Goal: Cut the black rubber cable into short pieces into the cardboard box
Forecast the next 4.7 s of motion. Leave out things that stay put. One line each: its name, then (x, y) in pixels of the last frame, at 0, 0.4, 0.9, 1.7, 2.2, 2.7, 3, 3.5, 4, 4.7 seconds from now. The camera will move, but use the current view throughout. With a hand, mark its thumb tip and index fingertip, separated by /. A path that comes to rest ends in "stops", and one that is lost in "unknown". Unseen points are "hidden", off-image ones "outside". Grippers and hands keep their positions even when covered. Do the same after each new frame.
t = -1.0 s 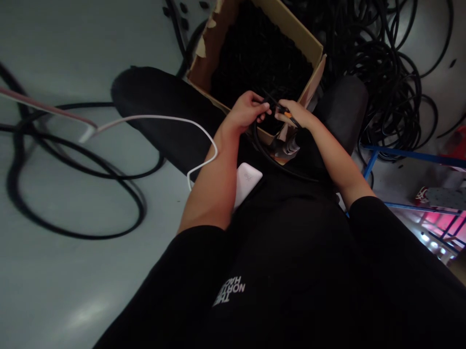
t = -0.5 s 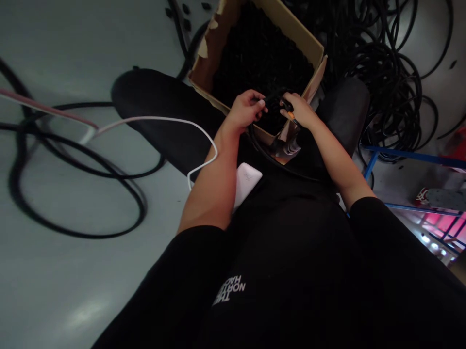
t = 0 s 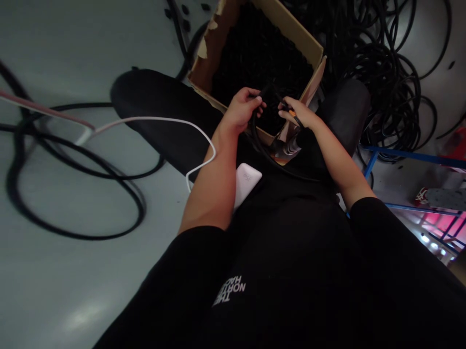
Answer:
left hand: (272, 95)/(261, 95) (275, 99)/(266, 98) (280, 99)/(263, 96) (278, 102)/(266, 99) (277, 100)/(262, 94) (271, 97)/(260, 97) (272, 98)/(259, 97) (269, 99)/(262, 99) (274, 103)/(260, 98) (275, 99)/(268, 102)
right hand: (269, 111)/(276, 110) (269, 113)/(274, 111) (267, 112)/(276, 112) (275, 112)/(279, 108) (269, 110)/(275, 109) (266, 110)/(274, 112) (270, 110)/(275, 111) (279, 110)/(281, 108) (271, 115)/(274, 113) (277, 107)/(278, 107)

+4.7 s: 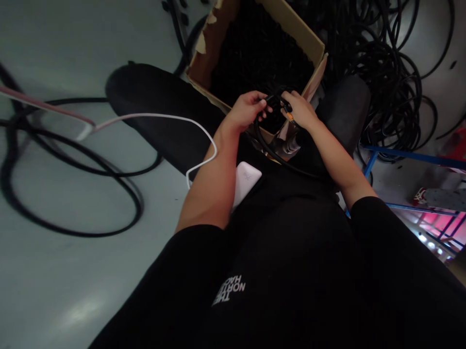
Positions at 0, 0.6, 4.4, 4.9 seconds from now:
black scissors with orange band: (285, 107) (284, 104) (231, 16) (216, 58)
long black rubber cable: (257, 124) (257, 124) outside outside
right hand: (277, 105)/(278, 104) (272, 113)/(276, 111) outside (232, 62)/(235, 60)

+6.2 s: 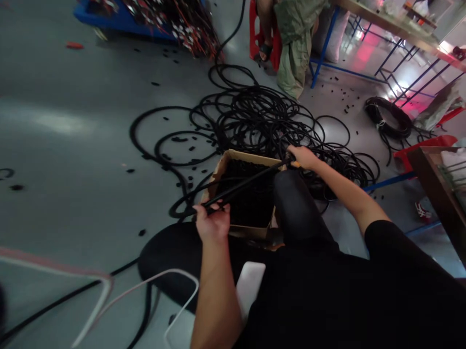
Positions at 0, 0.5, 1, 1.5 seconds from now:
black scissors with orange band: (289, 157) (339, 151) (348, 143) (359, 132)
long black rubber cable: (244, 183) (254, 184) (257, 185) (266, 176)
left hand: (192, 195)/(208, 201) (175, 210)/(199, 208) (201, 202)/(216, 202) (204, 195)/(228, 193)
right hand: (293, 164)/(289, 155) (332, 156)/(333, 149) unknown

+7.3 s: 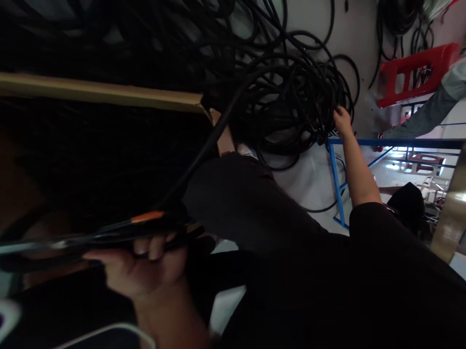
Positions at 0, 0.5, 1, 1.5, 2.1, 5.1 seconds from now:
black scissors with orange band: (109, 233) (107, 209) (98, 210) (112, 227) (125, 202) (94, 200)
long black rubber cable: (211, 139) (219, 128) (221, 127) (230, 130) (215, 133) (223, 200)
left hand: (21, 259)/(124, 240) (55, 224)/(117, 226) (38, 230)/(117, 230) (120, 216)/(130, 232) (107, 212)/(132, 242) outside/(72, 237)
right hand: (325, 105)/(330, 111) (401, 73)/(413, 53) (361, 94)/(367, 94) (335, 121)/(336, 111) (354, 99)/(353, 90) (340, 174)/(335, 168)

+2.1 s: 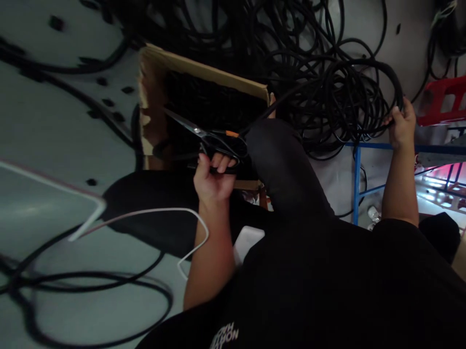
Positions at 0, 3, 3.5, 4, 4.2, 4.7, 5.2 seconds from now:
black scissors with orange band: (211, 139) (198, 131) (180, 149) (205, 134) (242, 138) hidden hidden
long black rubber cable: (273, 108) (264, 160) (256, 183) (254, 183) (260, 156) (260, 151) (377, 141)
left hand: (202, 140)/(205, 167) (145, 134)/(182, 150) (120, 136)/(163, 163) (174, 131)/(204, 149) (219, 139)/(234, 152) (243, 159)/(242, 150) (251, 155)/(245, 154)
right hand: (389, 103)/(389, 95) (362, 170)/(358, 162) unknown

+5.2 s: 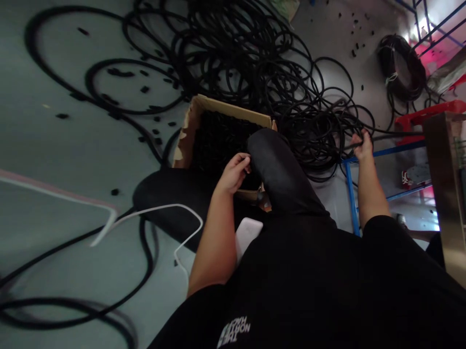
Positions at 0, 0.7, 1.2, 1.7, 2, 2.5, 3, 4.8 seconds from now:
black scissors with orange band: hidden hidden hidden hidden hidden (228, 146) (241, 156) (273, 164)
long black rubber cable: (353, 145) (344, 111) (310, 114) (268, 185) (273, 188) (284, 197) (284, 197) (123, 147)
left hand: (253, 158)/(249, 159) (252, 153)/(249, 155) (202, 138)/(236, 148) (200, 142)/(223, 150) (218, 155)/(221, 156) (218, 149)/(214, 157) (239, 159)/(236, 158) outside/(17, 77)
right hand: (354, 131)/(358, 138) (303, 108)/(306, 110) (368, 153)/(366, 156) (366, 199)/(370, 206) unknown

